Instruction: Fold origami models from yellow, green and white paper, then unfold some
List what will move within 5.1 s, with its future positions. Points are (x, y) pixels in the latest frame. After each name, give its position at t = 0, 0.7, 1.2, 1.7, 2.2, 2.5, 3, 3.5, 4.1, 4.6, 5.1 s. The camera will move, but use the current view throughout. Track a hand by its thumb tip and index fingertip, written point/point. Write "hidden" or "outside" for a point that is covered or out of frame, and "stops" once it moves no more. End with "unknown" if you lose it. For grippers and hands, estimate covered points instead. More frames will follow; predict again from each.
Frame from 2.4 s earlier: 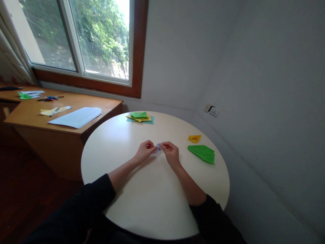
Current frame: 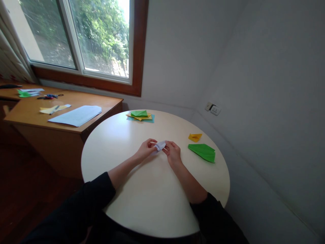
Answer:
white paper crane: (160, 146) (160, 147) (170, 141) (184, 140) (184, 141) (184, 141) (185, 141) (178, 144) (180, 142) (179, 140) (182, 140)
right hand: (165, 141)/(167, 143) (165, 140)/(166, 143) (176, 136)/(176, 136) (191, 137)/(191, 134) (191, 138)/(191, 136) (191, 137)/(191, 135) (191, 136)/(192, 135) (186, 135)/(185, 131) (178, 140)/(177, 137) (183, 138)/(180, 135) (188, 137)/(187, 136)

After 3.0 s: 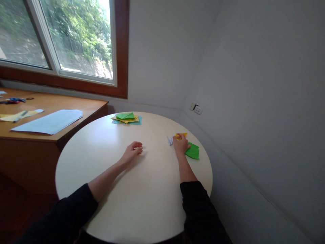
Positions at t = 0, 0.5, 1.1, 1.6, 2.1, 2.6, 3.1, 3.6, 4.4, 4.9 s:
white paper crane: (171, 142) (164, 145) (166, 143) (165, 141) (168, 141) (168, 143) (167, 144) (161, 145) (145, 147) (140, 147)
right hand: (176, 137)/(177, 135) (171, 136)/(170, 132) (164, 141)/(163, 138) (169, 139)/(166, 136) (173, 138)/(172, 136) (172, 138)/(171, 135) (171, 137)/(171, 135) (167, 138)/(167, 136) (146, 141)/(146, 142) (143, 142)/(143, 144)

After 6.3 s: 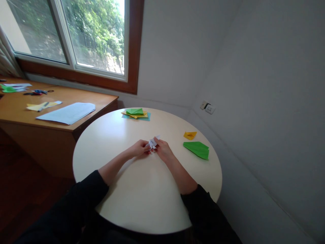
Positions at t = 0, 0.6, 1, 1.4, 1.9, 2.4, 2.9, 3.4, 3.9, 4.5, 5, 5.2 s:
white paper crane: (153, 143) (152, 146) (153, 143) (153, 140) (153, 140) (161, 138) (178, 132) (178, 134) (178, 134) (178, 134) (176, 134) (176, 135)
left hand: (154, 147)/(153, 152) (154, 151)/(150, 155) (154, 148)/(151, 152) (151, 146)/(151, 149) (148, 136)/(146, 142) (147, 135)/(147, 141) (148, 137)/(149, 142) stops

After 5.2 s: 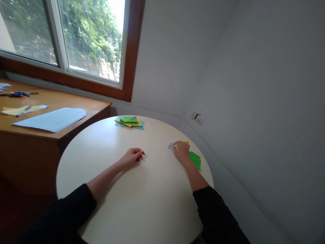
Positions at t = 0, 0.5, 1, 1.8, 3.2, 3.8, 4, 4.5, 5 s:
left hand: (145, 151)/(145, 156) (145, 152)/(145, 156) (146, 152)/(145, 156) (145, 152)/(145, 156) (145, 152)/(145, 156) (145, 153)/(145, 156) (141, 147)/(142, 151) (138, 163)/(140, 152) (139, 165)/(140, 154)
right hand: (176, 147)/(173, 145) (177, 150)/(172, 148) (178, 148)/(172, 147) (178, 146)/(172, 146) (178, 147)/(173, 148) (181, 146)/(175, 146) (180, 143)/(175, 141) (147, 168)/(147, 156) unknown

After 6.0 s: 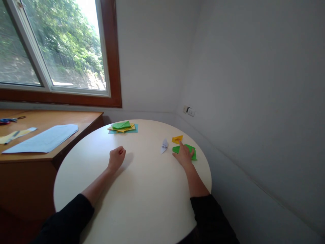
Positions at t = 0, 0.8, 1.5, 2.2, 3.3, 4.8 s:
green paper airplane: (188, 152) (190, 156) (178, 134) (138, 161) stops
left hand: (123, 150)/(118, 155) (121, 147)/(119, 146) (120, 150)/(120, 149) (126, 144)/(125, 145) (131, 148)/(134, 145) (133, 151)/(134, 143)
right hand: (175, 152)/(178, 143) (180, 154)/(177, 149) (176, 135)/(176, 129) (140, 148)/(138, 151) (144, 147)/(140, 147) (143, 147)/(139, 148)

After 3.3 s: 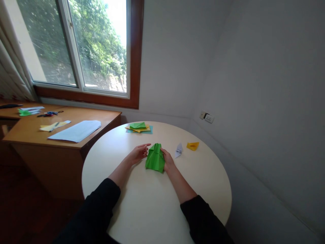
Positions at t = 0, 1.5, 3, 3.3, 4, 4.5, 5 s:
green paper airplane: (155, 159) (154, 159) (147, 158) stops
right hand: (160, 149)/(156, 148) (158, 149)/(155, 148) (156, 150)/(156, 151) (155, 150)/(155, 151) (155, 150)/(156, 150) (153, 150)/(155, 150) (151, 154)/(153, 149)

